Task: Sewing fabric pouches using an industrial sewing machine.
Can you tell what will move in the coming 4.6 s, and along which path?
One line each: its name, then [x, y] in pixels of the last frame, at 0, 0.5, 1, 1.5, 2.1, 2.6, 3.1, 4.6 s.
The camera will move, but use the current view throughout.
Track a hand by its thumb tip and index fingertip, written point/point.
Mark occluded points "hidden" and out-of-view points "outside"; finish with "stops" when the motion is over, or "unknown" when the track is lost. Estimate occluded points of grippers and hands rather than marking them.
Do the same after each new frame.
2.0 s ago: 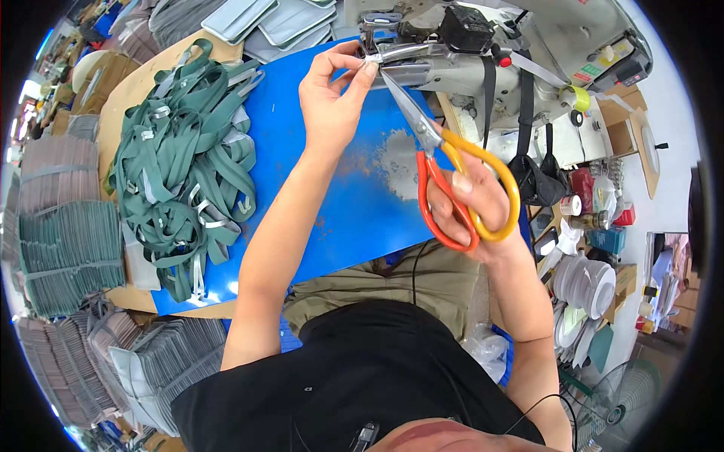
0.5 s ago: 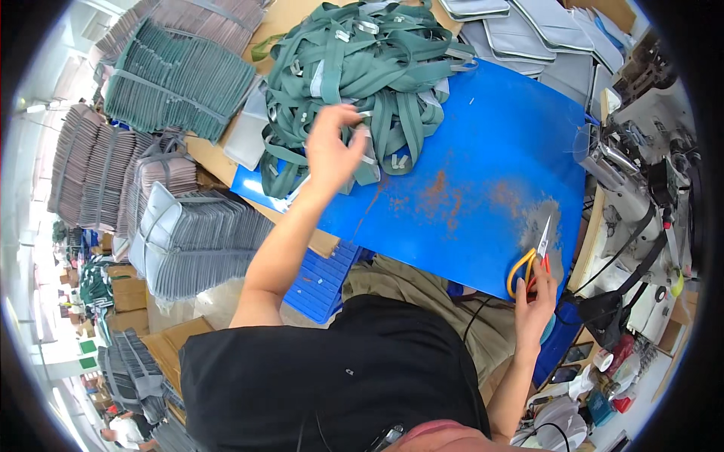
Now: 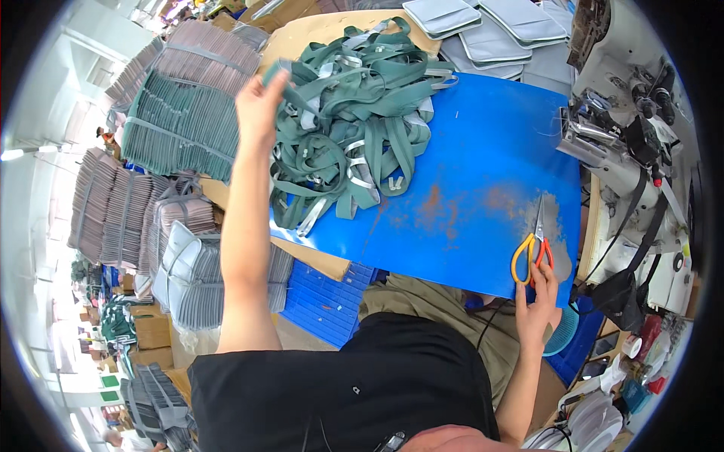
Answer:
green zipper strip: [292, 90] [401, 97] [469, 245] [450, 243] [470, 217] [462, 159] [491, 251] [493, 245]
gray pouch panel with mesh pocket: [257, 167] [257, 167] [257, 167] [255, 163] [185, 152] [469, 245] [464, 290] [468, 311]
left hand: [285, 75]/[284, 81] [392, 81]/[407, 67] [459, 197]/[454, 177] [264, 187]/[255, 171] [184, 178]/[177, 165] [459, 336]/[490, 315] [461, 257]/[459, 240] [446, 212]/[438, 204]
right hand: [523, 285]/[535, 266] [532, 277]/[547, 256] [485, 270]/[497, 235] [498, 277]/[500, 231] [519, 223]/[529, 189] [490, 245]/[476, 251] [473, 278]/[479, 270] [489, 286]/[493, 280]

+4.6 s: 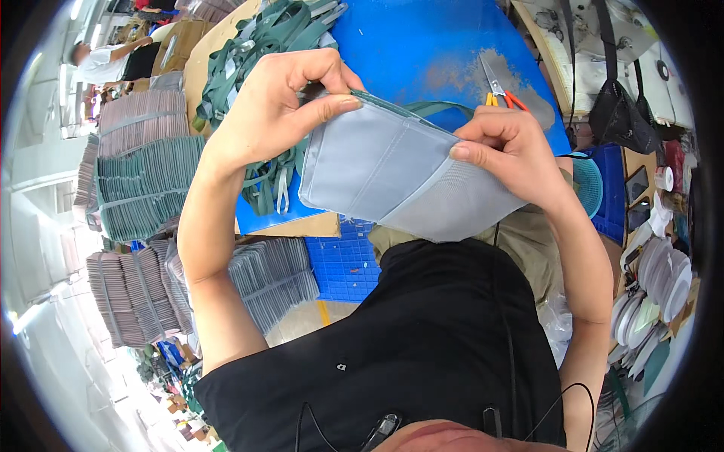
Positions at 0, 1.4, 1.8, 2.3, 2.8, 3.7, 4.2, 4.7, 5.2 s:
green zipper strip: [424, 110] hidden hidden [487, 54] [485, 73] [445, 3] [449, 11] [467, 85] [440, 13]
gray pouch panel with mesh pocket: [402, 175] outside outside outside outside outside outside outside outside
left hand: [349, 103]/[337, 101] outside outside [398, 93]/[441, 41] [371, 44]/[432, 12] outside [456, 56]/outside [371, 53]/[439, 19] outside
right hand: [453, 155]/[457, 148] [444, 6]/[437, 16] outside [460, 7]/[449, 11] [459, 31]/[447, 16] outside [443, 6]/outside [466, 41]/[454, 22] outside

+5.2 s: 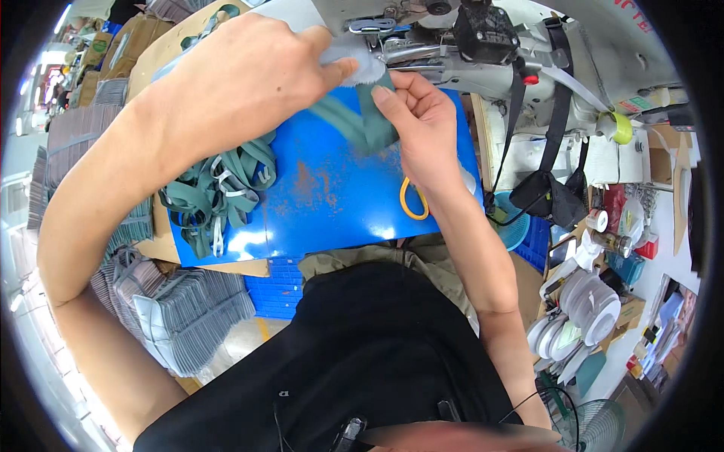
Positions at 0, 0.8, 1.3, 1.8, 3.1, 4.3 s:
green zipper strip: [368, 119] [392, 178] [387, 162] [387, 211] [383, 143] [386, 104]
gray pouch panel with mesh pocket: [345, 62] [355, 216] [347, 152] [315, 113] [293, 54] [327, 124]
left hand: [290, 80]/[357, 60] [378, 105]/[378, 79] [335, 244]/[370, 214] [311, 199]/[374, 163] [341, 102]/[371, 67] [333, 167]/[328, 144]
right hand: [375, 91]/[372, 79] [376, 99]/[372, 83] [386, 170]/[381, 139] [394, 178]/[390, 146] [377, 92]/[368, 81] [383, 149]/[404, 147]

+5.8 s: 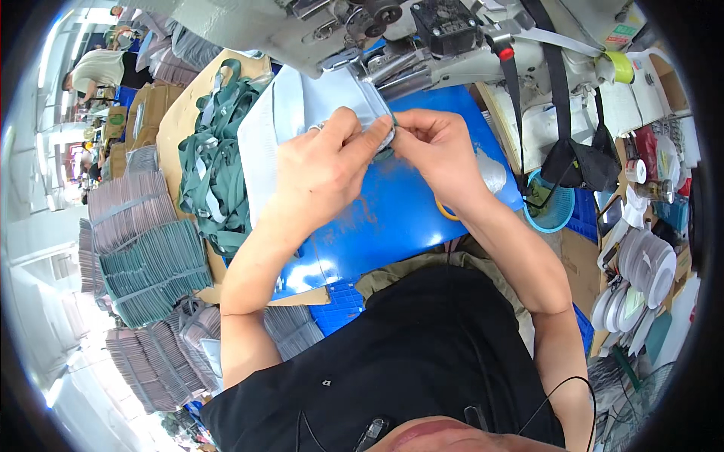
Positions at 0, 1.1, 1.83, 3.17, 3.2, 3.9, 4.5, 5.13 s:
green zipper strip: [385, 151] [357, 130] [373, 104] hidden hidden hidden hidden hidden
gray pouch panel with mesh pocket: [303, 113] [304, 178] [331, 207] [383, 199] [383, 195] [349, 149] [336, 158] [317, 143]
left hand: [366, 146]/[387, 122] [305, 126]/[348, 100] [341, 126]/[349, 91] [377, 141]/[385, 108] [375, 136]/[382, 104] [307, 186]/[285, 159] [296, 186]/[276, 159] [257, 159]/[242, 133]
right hand: [389, 136]/[379, 127] [376, 117]/[374, 105] [372, 98]/[373, 99] [395, 139]/[380, 121] [393, 133]/[378, 115] [496, 56]/[464, 61] [422, 144]/[413, 136] [396, 130]/[379, 122]

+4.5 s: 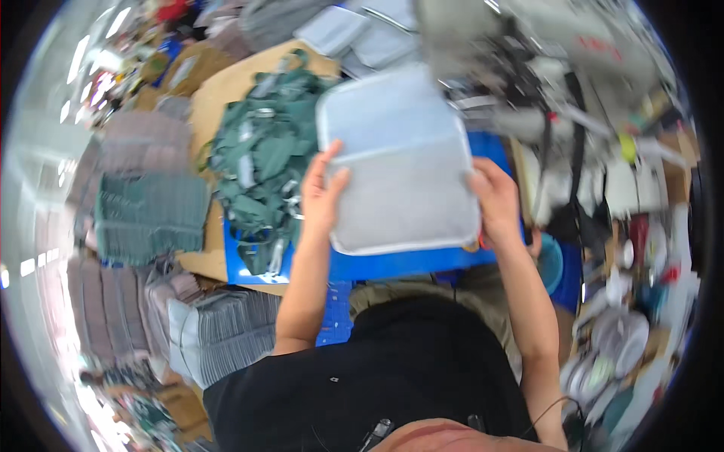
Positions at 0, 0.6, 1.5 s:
gray pouch panel with mesh pocket: [396, 160] [389, 141] [381, 93]
left hand: [350, 173]/[339, 145] [329, 135]/[321, 109] [341, 110]/[334, 95]
right hand: [472, 170]/[461, 165] [457, 152]/[443, 143] unknown

